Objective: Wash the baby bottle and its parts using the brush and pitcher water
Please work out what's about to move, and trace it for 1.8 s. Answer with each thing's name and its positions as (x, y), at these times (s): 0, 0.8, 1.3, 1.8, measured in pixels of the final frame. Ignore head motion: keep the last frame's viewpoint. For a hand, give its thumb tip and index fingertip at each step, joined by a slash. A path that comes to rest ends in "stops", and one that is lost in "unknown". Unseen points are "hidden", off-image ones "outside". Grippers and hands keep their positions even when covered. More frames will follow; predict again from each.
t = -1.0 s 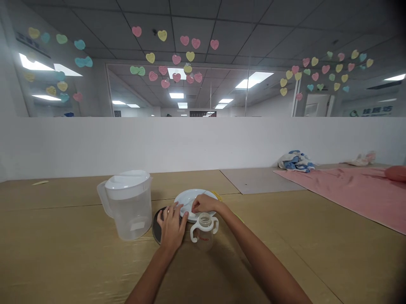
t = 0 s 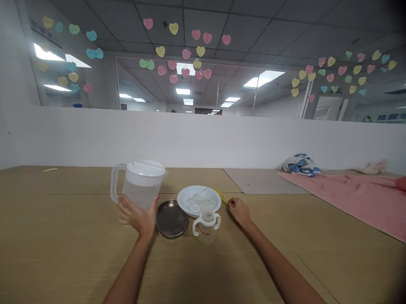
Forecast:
translucent water pitcher with white lid: (146, 192) (161, 189) stops

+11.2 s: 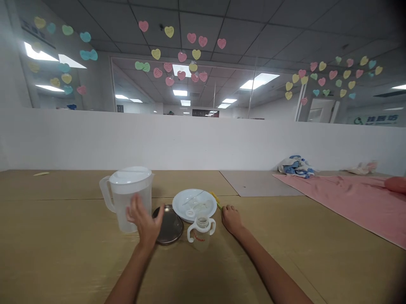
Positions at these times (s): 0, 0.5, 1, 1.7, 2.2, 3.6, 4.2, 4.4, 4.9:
yellow sponge bottle brush: (217, 201) (217, 201) (217, 201) (217, 201) (217, 201) (206, 195) (204, 195) (206, 195) (208, 194)
clear bottle straw with white weight: hidden hidden hidden hidden hidden (192, 191) (184, 194) (182, 196) (198, 202)
left hand: (163, 203)/(138, 195) (181, 211)/(183, 200) (185, 211)/(188, 203) (188, 216)/(193, 211) (202, 200)/(203, 202) (193, 192)/(194, 195) (184, 193)/(187, 194) (181, 193)/(185, 193) (194, 200)/(198, 200)
right hand: (224, 212)/(224, 212) (224, 212)/(225, 213) (224, 211)/(224, 212) (223, 210)/(224, 210) (224, 210)/(224, 210) (219, 208)/(213, 201) stops

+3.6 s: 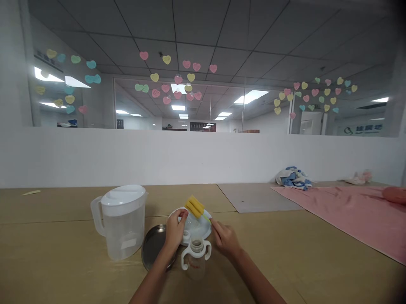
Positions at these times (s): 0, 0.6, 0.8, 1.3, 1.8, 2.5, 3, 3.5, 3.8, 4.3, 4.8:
clear bottle straw with white weight: (183, 213) (173, 217) (171, 220) (184, 228) (164, 225) (167, 230) (169, 233) stops
left hand: (187, 211)/(189, 214) (177, 213)/(181, 214) (174, 213)/(179, 212) (187, 221)/(192, 220) (166, 222)/(165, 225) (170, 226)/(167, 233) (198, 223)/(196, 216) (192, 234)/(197, 222) (191, 230)/(188, 224) (186, 225)/(182, 221) (188, 222)/(186, 216)

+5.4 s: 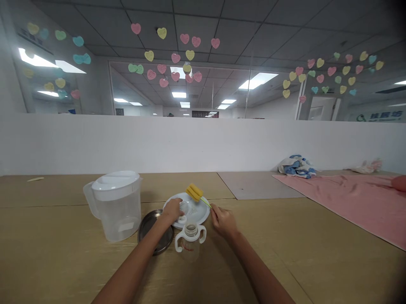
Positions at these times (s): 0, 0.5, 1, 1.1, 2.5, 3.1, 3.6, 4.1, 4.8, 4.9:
yellow sponge bottle brush: (200, 197) (199, 197) (200, 197) (200, 197) (195, 206) (196, 198) stops
clear dome bottle cap: (185, 206) (185, 207) (185, 207) (185, 207) (184, 204) (149, 216) stops
left hand: (183, 211)/(182, 202) (185, 209)/(182, 204) (185, 209)/(183, 203) (186, 209)/(184, 203) (186, 207)/(190, 193) (147, 223)/(154, 207) (148, 225)/(154, 211) (149, 225)/(155, 222) stops

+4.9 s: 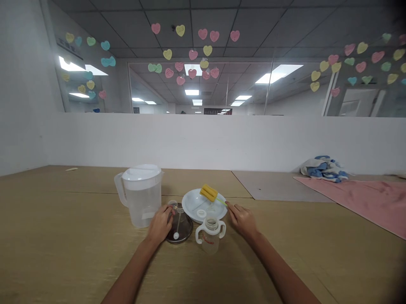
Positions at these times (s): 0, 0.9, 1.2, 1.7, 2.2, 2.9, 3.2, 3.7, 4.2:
yellow sponge bottle brush: (214, 197) (221, 192) (216, 198) (217, 198) (215, 199) (215, 198) (211, 206) (213, 202) (214, 202)
small clear silicone nipple: hidden hidden (195, 200) (175, 209) hidden hidden hidden hidden hidden
white bottle collar ring: (201, 214) (201, 214) (201, 214) (201, 214) (201, 214) (198, 211) (189, 201) (176, 216) (176, 217)

